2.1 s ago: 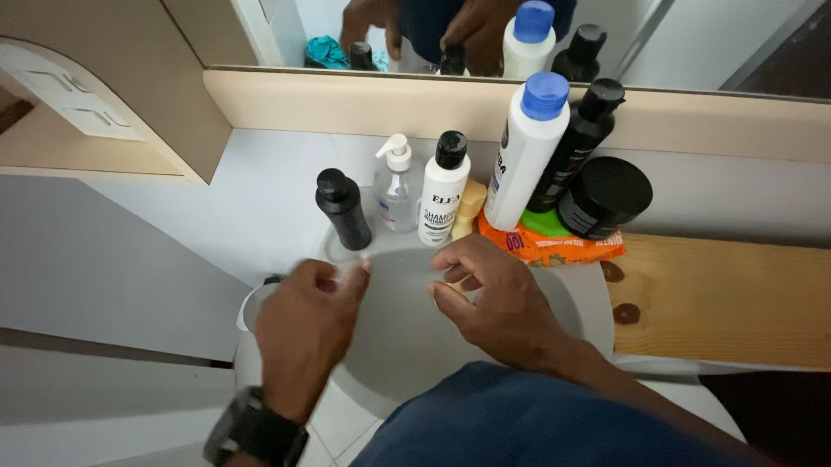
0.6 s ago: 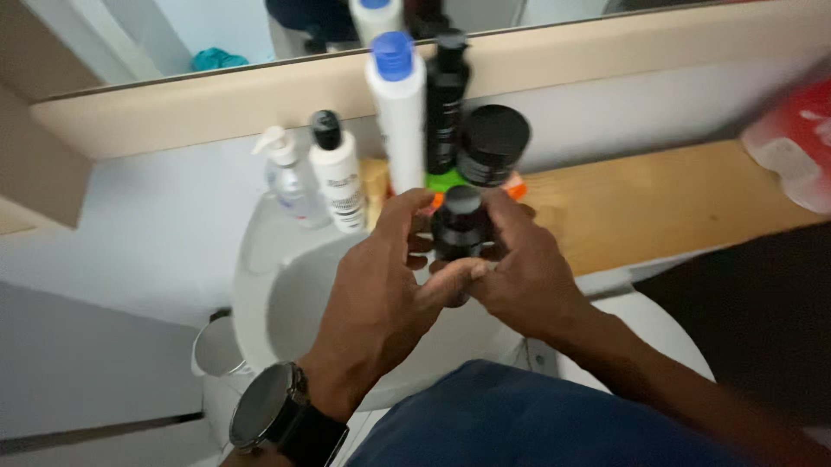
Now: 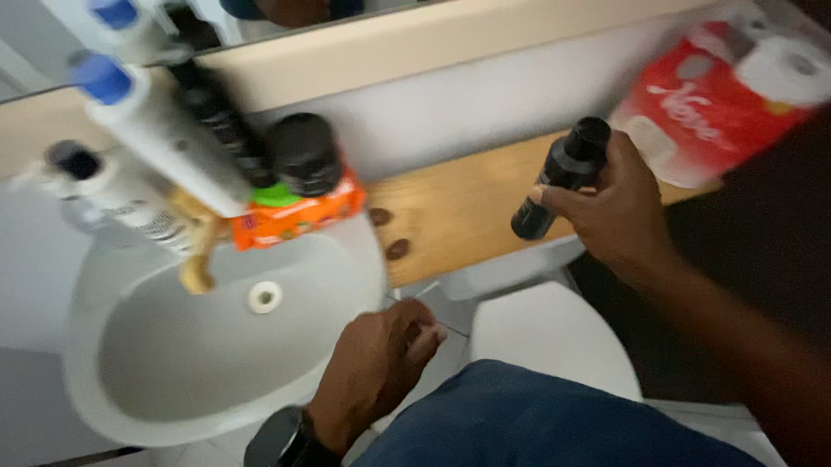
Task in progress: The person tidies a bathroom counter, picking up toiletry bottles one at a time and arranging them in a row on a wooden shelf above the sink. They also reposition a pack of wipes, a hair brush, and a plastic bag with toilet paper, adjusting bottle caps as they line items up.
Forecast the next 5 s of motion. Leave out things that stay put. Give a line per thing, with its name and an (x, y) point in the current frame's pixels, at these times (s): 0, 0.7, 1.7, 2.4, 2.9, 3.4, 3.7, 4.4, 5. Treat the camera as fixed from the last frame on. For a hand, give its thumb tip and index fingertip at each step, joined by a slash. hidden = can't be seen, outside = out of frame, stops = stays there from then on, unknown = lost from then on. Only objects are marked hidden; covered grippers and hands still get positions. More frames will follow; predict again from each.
slim black bottle: (560, 179) (660, 137) (636, 129) stops
white shampoo bottle with black cap: (127, 201) (127, 201) (127, 201) (127, 201) (127, 201) (127, 201) (127, 201) (137, 175) (145, 201)
left hand: (442, 334)/(425, 335) (610, 223)/(589, 222) (542, 214)/(525, 215) (539, 225)/(524, 221) (437, 268)/(427, 258) (129, 321)/(141, 320) (85, 304)/(104, 301) (106, 280)/(122, 276) (74, 251)/(86, 248)
right hand: (534, 194)/(565, 156) (663, 126)/(701, 97) (629, 113)/(654, 89) (635, 159)/(680, 128) (441, 252)/(442, 231) (136, 250)/(123, 208) outside (45, 185)/(38, 97) (68, 213)/(88, 166)

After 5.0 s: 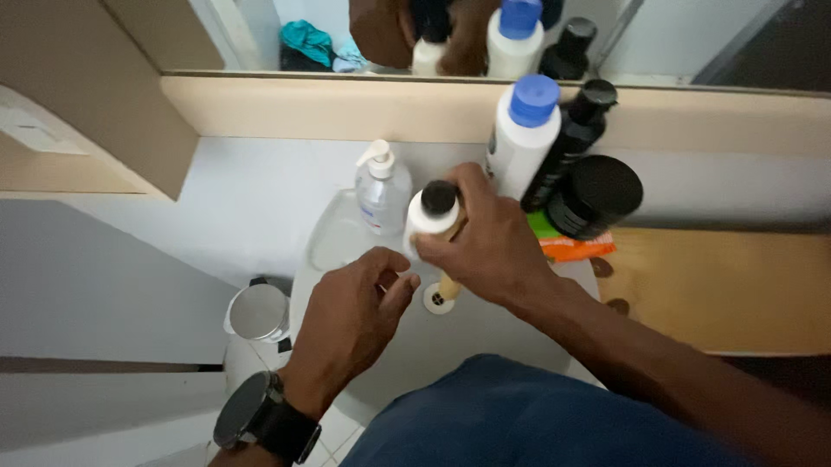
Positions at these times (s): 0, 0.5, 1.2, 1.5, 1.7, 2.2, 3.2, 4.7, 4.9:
white shampoo bottle with black cap: (432, 221) (539, 274) outside outside outside outside outside stops
left hand: (413, 280)/(402, 270) (561, 361)/(536, 358) outside outside outside outside outside (415, 216)/(341, 180) (421, 210)/(335, 162)
right hand: (418, 239)/(445, 192) (602, 317)/(616, 259) outside outside outside outside outside (477, 320)/(478, 289) (481, 311)/(479, 283)

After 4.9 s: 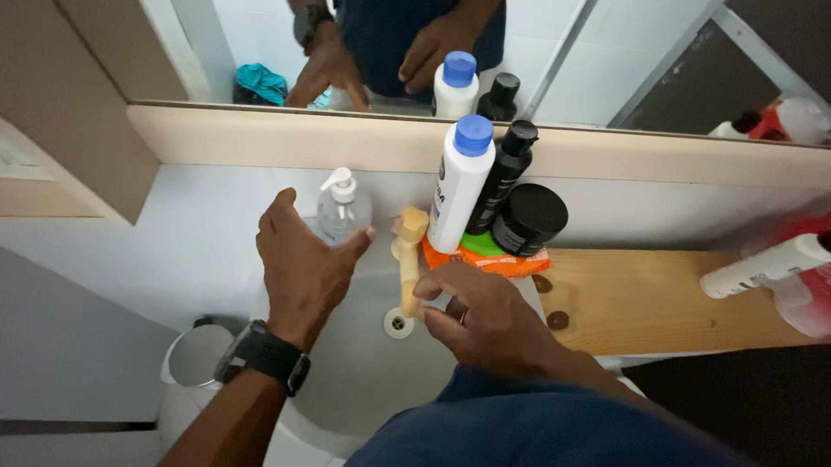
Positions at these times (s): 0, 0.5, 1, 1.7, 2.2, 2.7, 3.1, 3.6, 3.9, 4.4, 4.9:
clear pump bottle: (343, 211) (342, 213) (346, 255) (628, 340) (721, 332) (774, 310) (742, 283) (719, 277) (708, 277) stops
left hand: (370, 235)/(289, 194) (376, 230)/(315, 190) (404, 275)/(348, 227) (735, 370)/(664, 298) (823, 374)/(728, 290) outside/(776, 366) outside/(777, 372) outside/(780, 365) (824, 387)/(757, 356) (821, 378)/(756, 348) (819, 389)/(754, 355)
right hand: (426, 318)/(423, 294) (446, 318)/(439, 292) (484, 343)/(477, 307) (704, 394)/(687, 303) (754, 375)/(759, 292) (798, 353)/(822, 288) (750, 307)/(781, 261) (727, 300)/(752, 254) (717, 301)/(737, 259) (709, 301)/(722, 252) (709, 297)/(724, 259)

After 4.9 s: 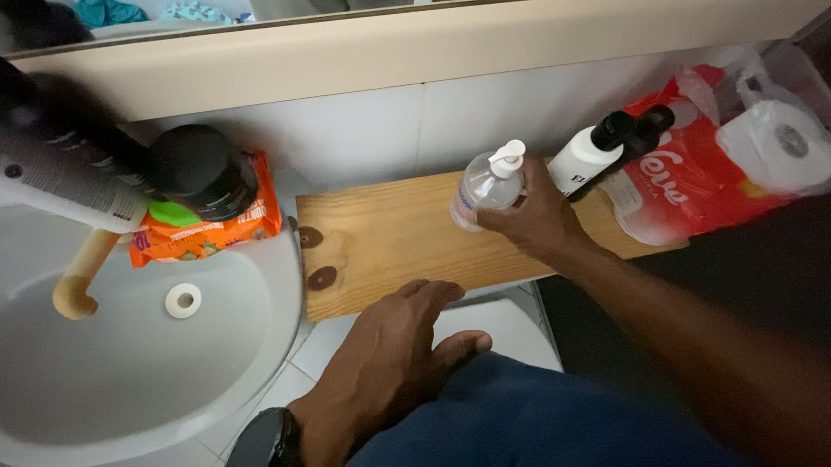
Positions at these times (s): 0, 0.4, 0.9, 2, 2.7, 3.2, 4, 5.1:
large white bottle with blue cap: (65, 184) (65, 184) (65, 184) (65, 184) (65, 184) (17, 115) outside (389, 154)
left hand: (483, 339)/(453, 297) (470, 352)/(443, 307) (465, 364)/(437, 314) (47, 254)/outside (28, 184)/outside (43, 172)/outside outside (420, 207)/(376, 175)
right hand: (473, 216)/(505, 161) (486, 213)/(496, 147) (504, 217)/(528, 149) (329, 328)/(340, 321) (263, 323)/(271, 310) (219, 319)/(230, 308) (233, 339)/(246, 311) (472, 334)/(472, 321)

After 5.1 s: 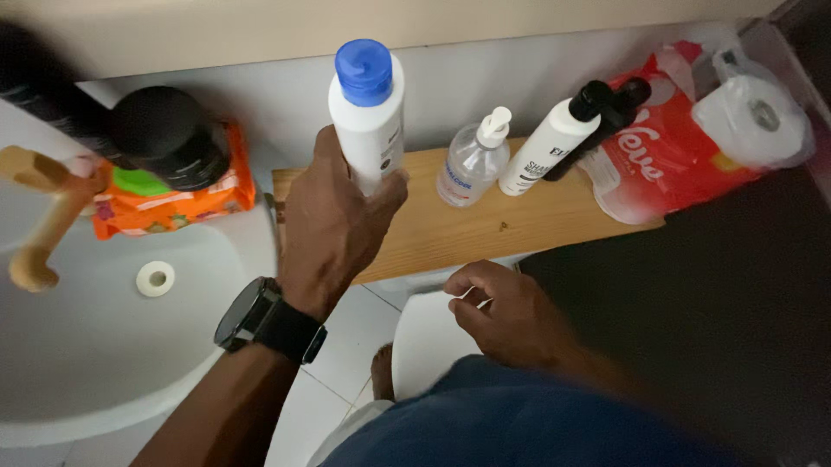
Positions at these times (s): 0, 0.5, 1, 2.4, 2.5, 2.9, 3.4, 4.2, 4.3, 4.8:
large white bottle with blue cap: (369, 119) (408, 144) (426, 144) stops
tall black flip-cap bottle: (55, 101) (55, 101) (55, 101) (55, 101) (55, 101) (55, 101) (55, 101) (55, 101) (55, 101) (42, 57)
round black jar: (170, 137) (170, 137) (170, 137) (170, 137) (170, 137) (170, 137) (170, 137) (170, 137) (170, 137) (160, 110)
left hand: (400, 175)/(355, 142) (426, 192)/(391, 155) (449, 185)/(413, 149) (180, 189)/(134, 186) (131, 176)/(64, 162) (93, 149)/outside (107, 117)/outside (117, 172)/(7, 128) (109, 147)/outside (84, 106)/(28, 73)
right hand: (453, 306)/(453, 294) (467, 313)/(465, 302) (503, 317)/(502, 307) (361, 264)/(363, 260) (317, 248)/(324, 235) (184, 186)/(170, 95) (131, 150)/(135, 39) (164, 188)/(181, 78) (163, 175)/(190, 73) (126, 151)/(166, 59)

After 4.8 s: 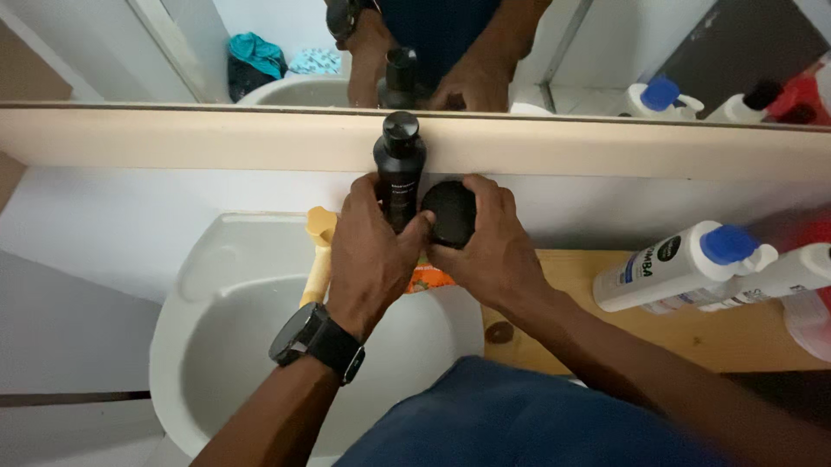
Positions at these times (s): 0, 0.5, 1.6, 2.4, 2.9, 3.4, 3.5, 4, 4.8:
tall black flip-cap bottle: (399, 171) (407, 178) (621, 290) (631, 295) (628, 289) (626, 282) (629, 281) stops
round black jar: (448, 214) (451, 229) (658, 381) (681, 384) (683, 386) (681, 381) (681, 381) (702, 372) (628, 366)
left hand: (426, 215)/(381, 181) (421, 222)/(396, 193) (624, 326)/(590, 290) (626, 322)/(603, 297) (618, 312)/(598, 285) (614, 306)/(595, 280) (615, 305)/(596, 280) (602, 320)/(562, 277) (623, 411)/(612, 314)
right hand: (425, 247)/(471, 177) (429, 269)/(471, 190) (647, 430)/(680, 335) (672, 428)/(703, 342) (671, 428)/(702, 344) (667, 420)/(701, 344) (669, 421)/(700, 341) (688, 410)/(723, 341) (640, 421)/(630, 323)

